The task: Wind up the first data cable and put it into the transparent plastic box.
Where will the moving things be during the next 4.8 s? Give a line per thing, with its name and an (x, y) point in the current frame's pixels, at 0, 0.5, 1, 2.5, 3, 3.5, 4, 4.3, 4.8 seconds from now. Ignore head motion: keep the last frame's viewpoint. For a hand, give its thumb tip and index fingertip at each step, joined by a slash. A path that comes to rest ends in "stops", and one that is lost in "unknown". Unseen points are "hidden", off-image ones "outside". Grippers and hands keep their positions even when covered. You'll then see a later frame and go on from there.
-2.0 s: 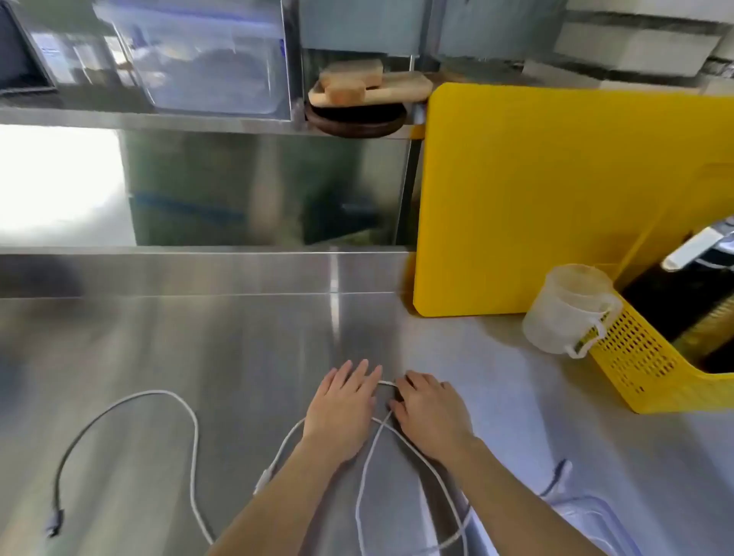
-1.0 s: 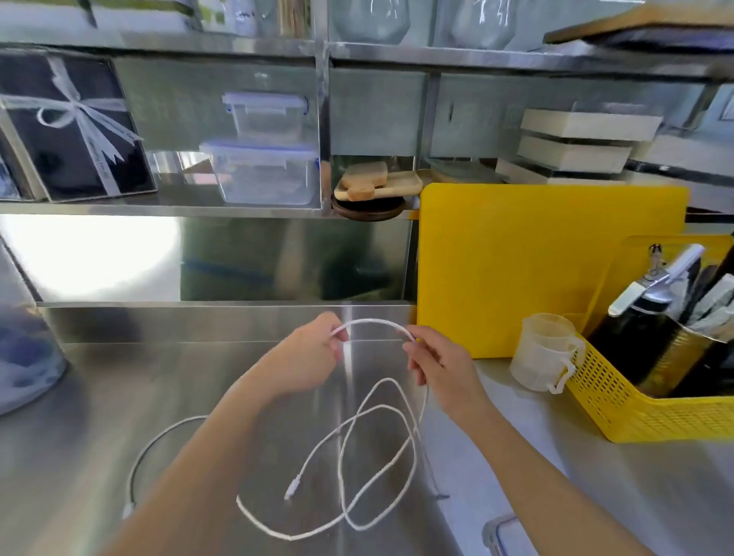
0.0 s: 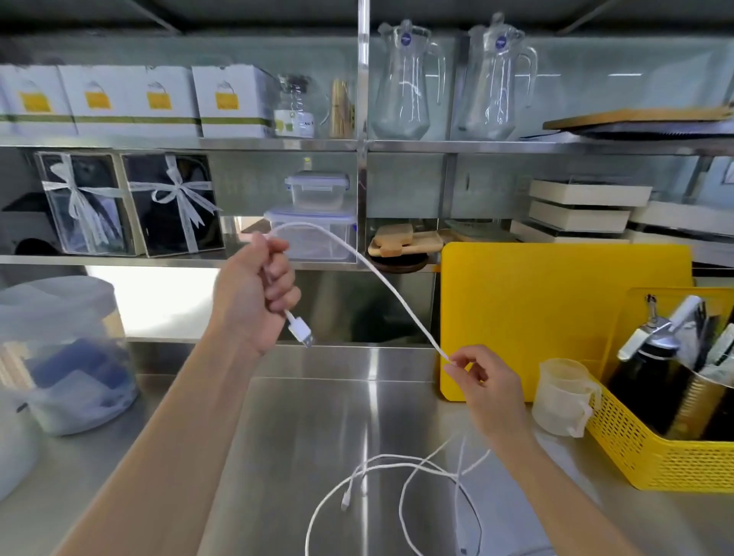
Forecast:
thick white USB data cable: (442, 353) (492, 469) (419, 391) (420, 411) (400, 355) (342, 379) (398, 430) (372, 434) (391, 425)
left hand: (264, 233)/(285, 247) (387, 351)/(395, 389) (384, 348)/(394, 383) (408, 352)/(408, 387) (344, 297)/(339, 345) (325, 296)/(344, 338) (414, 380)/(409, 427) (377, 387)/(360, 417) (375, 372)/(365, 405)
right hand: (446, 363)/(447, 364) (402, 350)/(401, 354) (418, 316)/(415, 350) (403, 352)/(410, 338) (445, 333)/(435, 338) (385, 480)/(364, 474) (409, 410)/(406, 405) (447, 421)/(432, 412) (405, 380)/(401, 415)

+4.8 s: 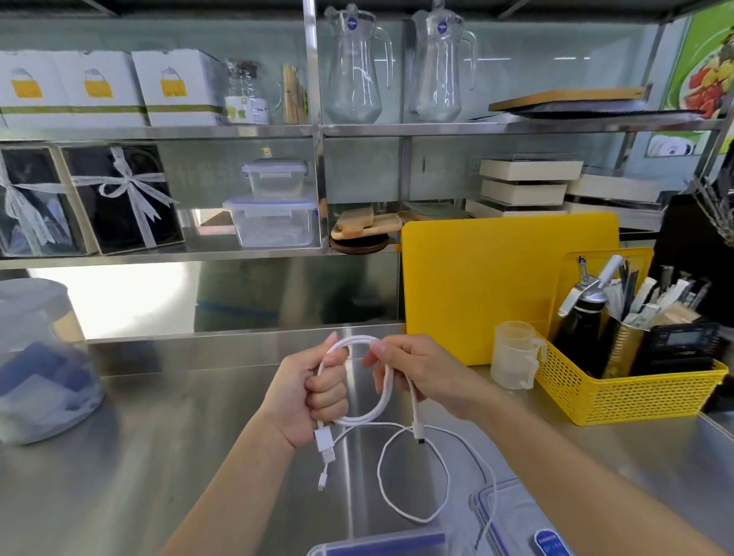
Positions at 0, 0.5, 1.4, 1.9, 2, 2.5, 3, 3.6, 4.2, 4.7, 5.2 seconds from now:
thick white USB data cable: (358, 383) (373, 392) (371, 393) (378, 398) (383, 400) (381, 393) (397, 392) (372, 404) (375, 417) (395, 412) (409, 412)
left hand: (339, 335)/(331, 363) (363, 332)/(386, 365) (356, 335)/(366, 368) (353, 342)/(370, 371) (359, 340)/(375, 368) (353, 340)/(365, 364) (365, 334)/(379, 361) (359, 345)/(368, 374) (366, 359)/(375, 386) (366, 358)/(357, 407) (395, 409)/(396, 418)
right hand: (367, 340)/(365, 371) (377, 344)/(388, 377) (395, 368)/(405, 377) (378, 380)/(389, 361) (378, 389)/(372, 368) (401, 387)/(395, 406) (416, 405)/(380, 402) (423, 410)/(415, 407) (385, 391)/(390, 400) (403, 374)/(406, 395) (413, 374)/(416, 395)

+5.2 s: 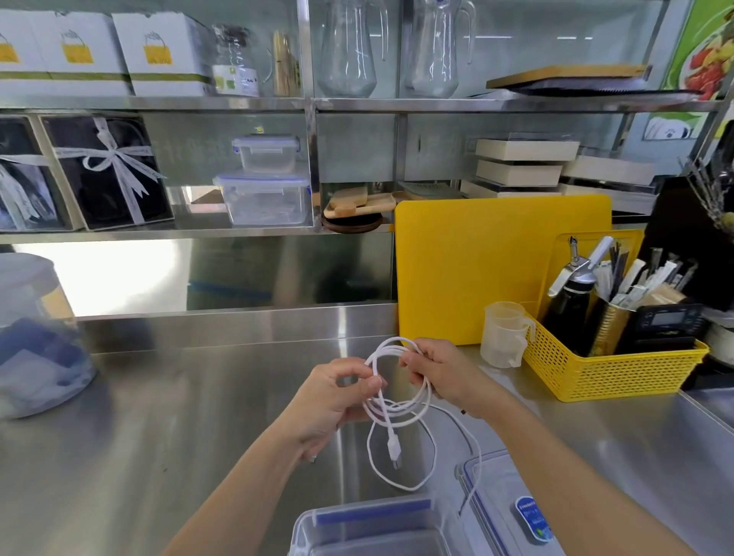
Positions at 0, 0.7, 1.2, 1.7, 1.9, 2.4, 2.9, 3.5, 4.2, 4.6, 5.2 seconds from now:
thick white USB data cable: (397, 385) (372, 405) (361, 419) (358, 409) (366, 412) (374, 420) (359, 428) (371, 445) (392, 447) (406, 438) (388, 460)
left hand: (383, 381)/(384, 390) (352, 388)/(364, 386) (334, 395)/(341, 388) (330, 404)/(340, 395) (339, 399)/(352, 388) (342, 392)/(366, 408) (366, 399)/(350, 394) (370, 423)/(369, 446) (372, 421)/(368, 445) (374, 398)/(373, 421) (347, 448)/(355, 439)
right hand: (402, 349)/(404, 369) (371, 370)/(367, 377) (383, 422)/(371, 410) (395, 411)/(371, 390) (377, 400)/(386, 361) (382, 418)/(373, 413) (374, 420)/(367, 409) (383, 448)/(375, 441) (391, 449)/(378, 436) (390, 453)/(385, 428) (387, 452)/(397, 441)

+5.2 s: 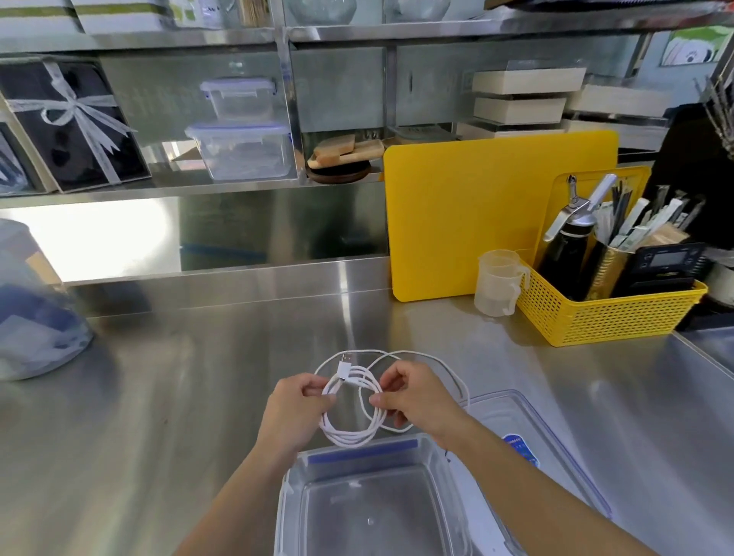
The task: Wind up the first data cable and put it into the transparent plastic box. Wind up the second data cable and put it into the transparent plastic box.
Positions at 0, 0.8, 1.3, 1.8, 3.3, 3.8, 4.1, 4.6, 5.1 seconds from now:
thick white USB data cable: (351, 406) (338, 529) (335, 533) (320, 469) (320, 469) (320, 469) (320, 469) (320, 469) hidden
thin white data cable: (396, 378) (396, 378) (396, 378) (396, 378) (370, 341) (368, 361) (351, 350) (436, 214) (407, 256)
left hand: (333, 399)/(339, 390) (310, 510)/(317, 486) (334, 506)/(327, 485) (367, 429)/(374, 381) (362, 235)/(357, 258) (357, 258)/(358, 276) (346, 235)/(351, 257) (317, 244)/(333, 255) (213, 187)/(221, 192)
right hand: (372, 401)/(381, 390) (364, 498)/(367, 491) (361, 495)/(364, 474) (382, 420)/(376, 373) (375, 223)/(371, 229) (382, 256)/(354, 229) (365, 229)/(359, 239) (439, 216)/(430, 222) (409, 269)/(418, 262)

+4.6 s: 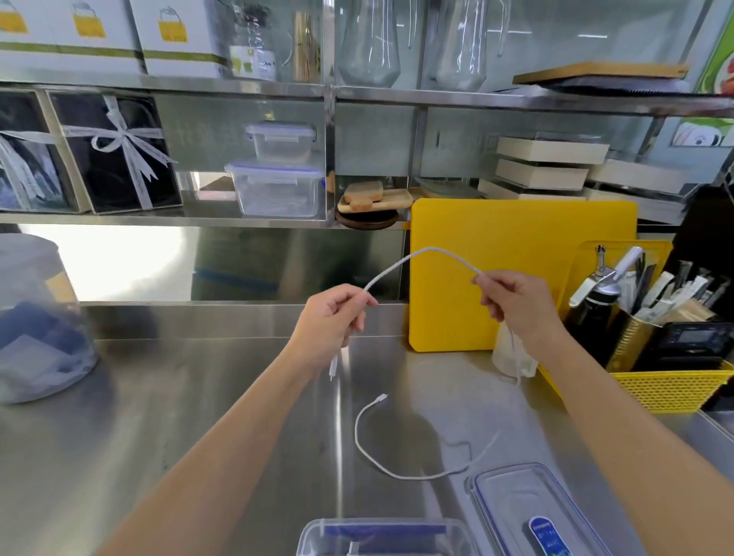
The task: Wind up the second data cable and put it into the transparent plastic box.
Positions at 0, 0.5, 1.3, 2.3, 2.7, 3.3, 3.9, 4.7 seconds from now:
thin white data cable: (470, 269) (439, 309) (391, 337) (336, 266) (345, 251) (364, 220) (339, 277) (382, 324)
left hand: (361, 295)/(377, 308) (267, 231)/(278, 239) (378, 314)/(389, 338) (266, 227)/(274, 240) (280, 227)/(288, 240) (272, 197)/(275, 201) (315, 219)/(335, 236) (384, 274)/(384, 300)
right hand: (481, 277)/(471, 281) (446, 326)/(457, 320) (396, 301)/(395, 309) (426, 294)/(408, 278) (440, 273)/(443, 278) (444, 255)/(456, 247) (399, 320)/(401, 323) (402, 264)/(417, 265)

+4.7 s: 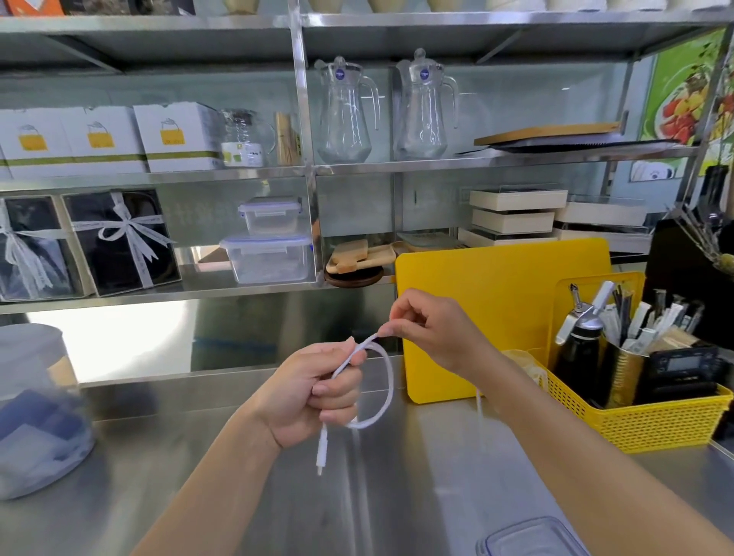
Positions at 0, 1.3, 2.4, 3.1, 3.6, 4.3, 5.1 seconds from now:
thin white data cable: (367, 384) (330, 398) (341, 420) (347, 411) (361, 417) (376, 444) (359, 437)
left hand: (356, 340)/(357, 365) (326, 345)/(336, 370) (333, 364)/(331, 395) (349, 364)/(350, 396) (343, 370)/(355, 387) (353, 403)/(367, 415) (339, 390)/(342, 403)
right hand: (375, 328)/(389, 326) (348, 399)/(346, 400) (354, 391)/(338, 399) (409, 403)/(425, 409) (381, 398)/(390, 396) (377, 436)/(372, 409) (388, 433)/(377, 457)

